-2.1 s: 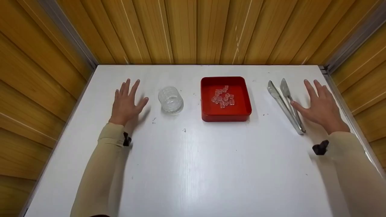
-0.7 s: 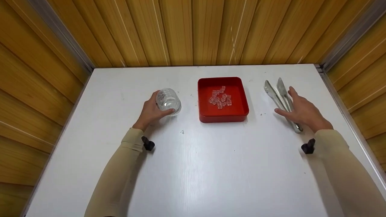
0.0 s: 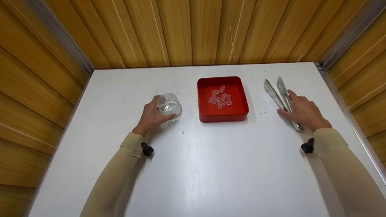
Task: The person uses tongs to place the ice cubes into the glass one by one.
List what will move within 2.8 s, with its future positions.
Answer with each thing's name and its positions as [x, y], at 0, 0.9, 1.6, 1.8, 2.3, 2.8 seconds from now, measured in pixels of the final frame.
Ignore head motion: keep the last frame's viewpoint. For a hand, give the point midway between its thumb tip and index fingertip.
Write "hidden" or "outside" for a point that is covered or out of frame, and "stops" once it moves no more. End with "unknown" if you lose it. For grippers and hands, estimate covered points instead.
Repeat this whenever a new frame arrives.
clear drinking glass: [169, 106] [181, 123] [193, 128] [197, 130] [204, 132] [208, 134]
metal tongs: [283, 102] [282, 98] [285, 96] [288, 94] [291, 86] [283, 76]
left hand: [174, 107] [186, 125] [198, 130] [202, 132] [210, 134] [213, 136]
right hand: [286, 102] [288, 102] [291, 101] [293, 98] [295, 92] [287, 81]

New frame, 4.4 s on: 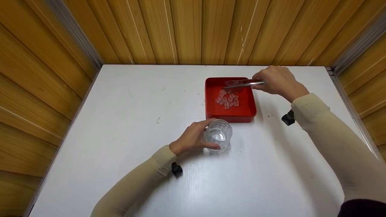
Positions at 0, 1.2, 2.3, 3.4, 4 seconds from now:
clear ice cube: [225, 92] hidden [224, 90] [226, 86] [229, 84]

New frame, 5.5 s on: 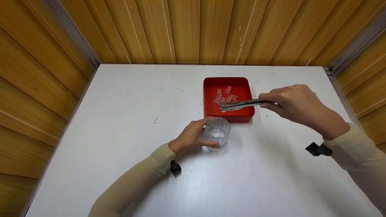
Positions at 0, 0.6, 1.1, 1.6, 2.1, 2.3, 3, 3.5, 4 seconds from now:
metal tongs: [255, 102] [250, 113] [248, 115] [246, 115] [246, 113] [247, 109] [249, 96] stops
clear ice cube: [223, 108] [219, 120] [217, 123] [216, 124] hidden hidden hidden hidden hidden
right hand: [266, 108] [259, 118] [255, 120] [253, 121] [254, 118] [255, 115] [259, 102] [255, 100] [255, 101]

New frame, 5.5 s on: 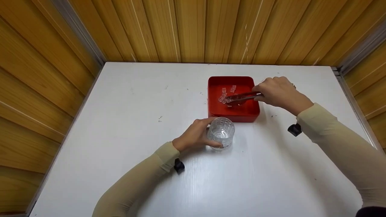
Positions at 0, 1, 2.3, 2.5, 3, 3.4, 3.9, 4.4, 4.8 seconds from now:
metal tongs: [250, 96] [250, 98] [249, 100] [249, 99] [249, 96] [250, 93] [253, 92] [255, 97] [253, 104]
clear ice cube: [230, 106] hidden [228, 106] [228, 106] [226, 102] [225, 101] [225, 100] [223, 103] [220, 112]
right hand: [259, 101] [258, 103] [256, 104] [257, 104] [258, 101] [259, 99] [261, 99] [262, 102] [261, 109]

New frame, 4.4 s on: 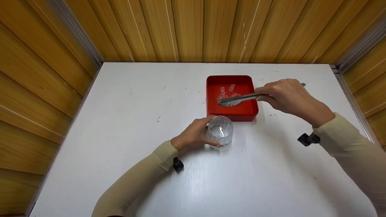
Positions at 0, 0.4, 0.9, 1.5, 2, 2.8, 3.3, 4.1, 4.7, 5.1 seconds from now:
metal tongs: [253, 96] [252, 104] [250, 112] [250, 113] [250, 112] [250, 102] [251, 94] [248, 88] [246, 90] [243, 90]
clear ice cube: [221, 103] [218, 112] [218, 120] [219, 123] hidden hidden hidden hidden hidden hidden
right hand: [260, 101] [259, 108] [256, 117] [256, 119] [257, 118] [259, 107] [259, 98] [255, 94] [252, 96] [249, 95]

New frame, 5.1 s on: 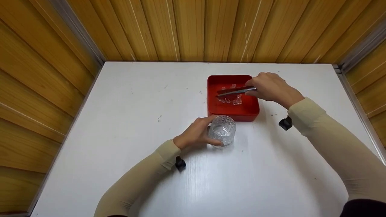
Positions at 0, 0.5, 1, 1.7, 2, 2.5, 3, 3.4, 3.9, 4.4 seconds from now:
metal tongs: [244, 90] [243, 90] [241, 91] [241, 89] [243, 86] [246, 87] [247, 87] [247, 87] [249, 86] [253, 86]
right hand: [250, 95] [249, 95] [247, 95] [247, 95] [249, 91] [252, 92] [253, 93] [255, 92] [257, 93] [262, 93]

